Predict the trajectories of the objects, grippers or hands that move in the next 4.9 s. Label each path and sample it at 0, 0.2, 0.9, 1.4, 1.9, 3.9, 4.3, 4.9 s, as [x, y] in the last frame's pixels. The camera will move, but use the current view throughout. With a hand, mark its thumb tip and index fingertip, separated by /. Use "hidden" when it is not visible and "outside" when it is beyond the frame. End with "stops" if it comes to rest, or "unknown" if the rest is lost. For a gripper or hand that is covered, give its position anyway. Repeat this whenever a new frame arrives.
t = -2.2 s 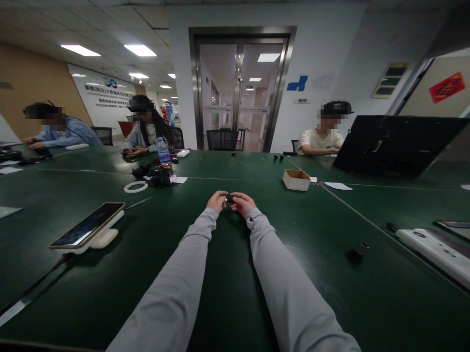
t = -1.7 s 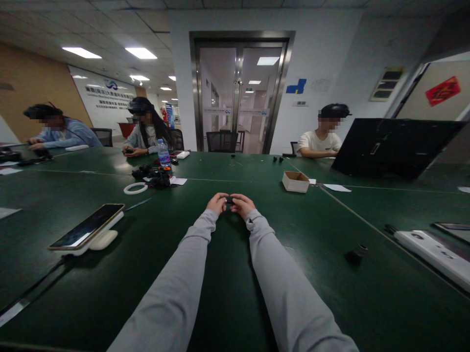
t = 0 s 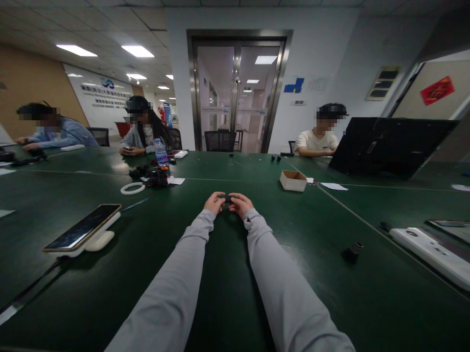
small black camera lens module: [228, 200] [227, 200] [228, 200] [227, 200] [224, 200] hidden hidden [71, 265]
small black camera lens module: [352, 252] [352, 252] [352, 252] [352, 252] [352, 252] [255, 207] [240, 203] [228, 201]
right hand: [231, 199]/[230, 195] [231, 199]/[230, 195] [231, 199]/[230, 195] [231, 200]/[231, 195] [226, 202]/[228, 197] [250, 212]/[251, 208] [234, 209]/[236, 205] [224, 205]/[226, 201]

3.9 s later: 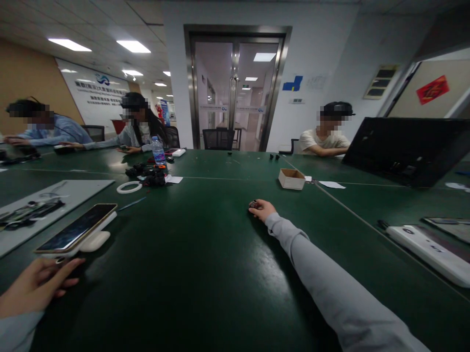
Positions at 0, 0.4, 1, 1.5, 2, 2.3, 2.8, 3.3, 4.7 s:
small black camera lens module: [253, 205] [239, 201] [226, 200] stops
right hand: [248, 211]/[250, 207] [232, 207]/[235, 204] [223, 204]/[225, 200] [227, 197]/[229, 194] [227, 199]/[229, 194] [227, 200]/[229, 194] [227, 201]/[229, 194] [229, 197]/[231, 194] [228, 196]/[230, 195]

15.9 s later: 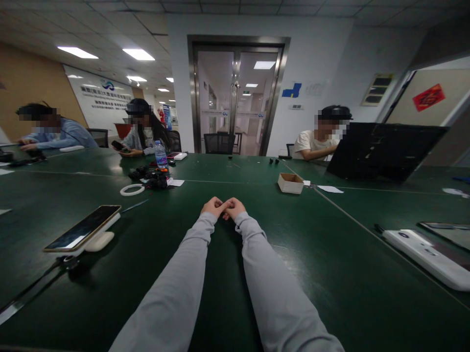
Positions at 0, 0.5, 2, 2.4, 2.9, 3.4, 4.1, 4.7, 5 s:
small black camera lens module: [71, 265] hidden hidden [175, 221] [219, 203] [219, 204] [221, 199] [224, 200] [226, 200]
small black camera lens module: hidden [278, 224] [331, 248] [333, 247] [333, 248] [339, 246] stops
left hand: [228, 205]/[222, 207] [146, 223]/[143, 219] unknown
right hand: [219, 209]/[227, 204] [276, 220]/[281, 217] [330, 243]/[334, 241] [337, 243]/[332, 237] [334, 243]/[331, 238] [338, 242]/[336, 239] [232, 203]/[234, 202] [225, 199]/[230, 197] [228, 199]/[229, 196]

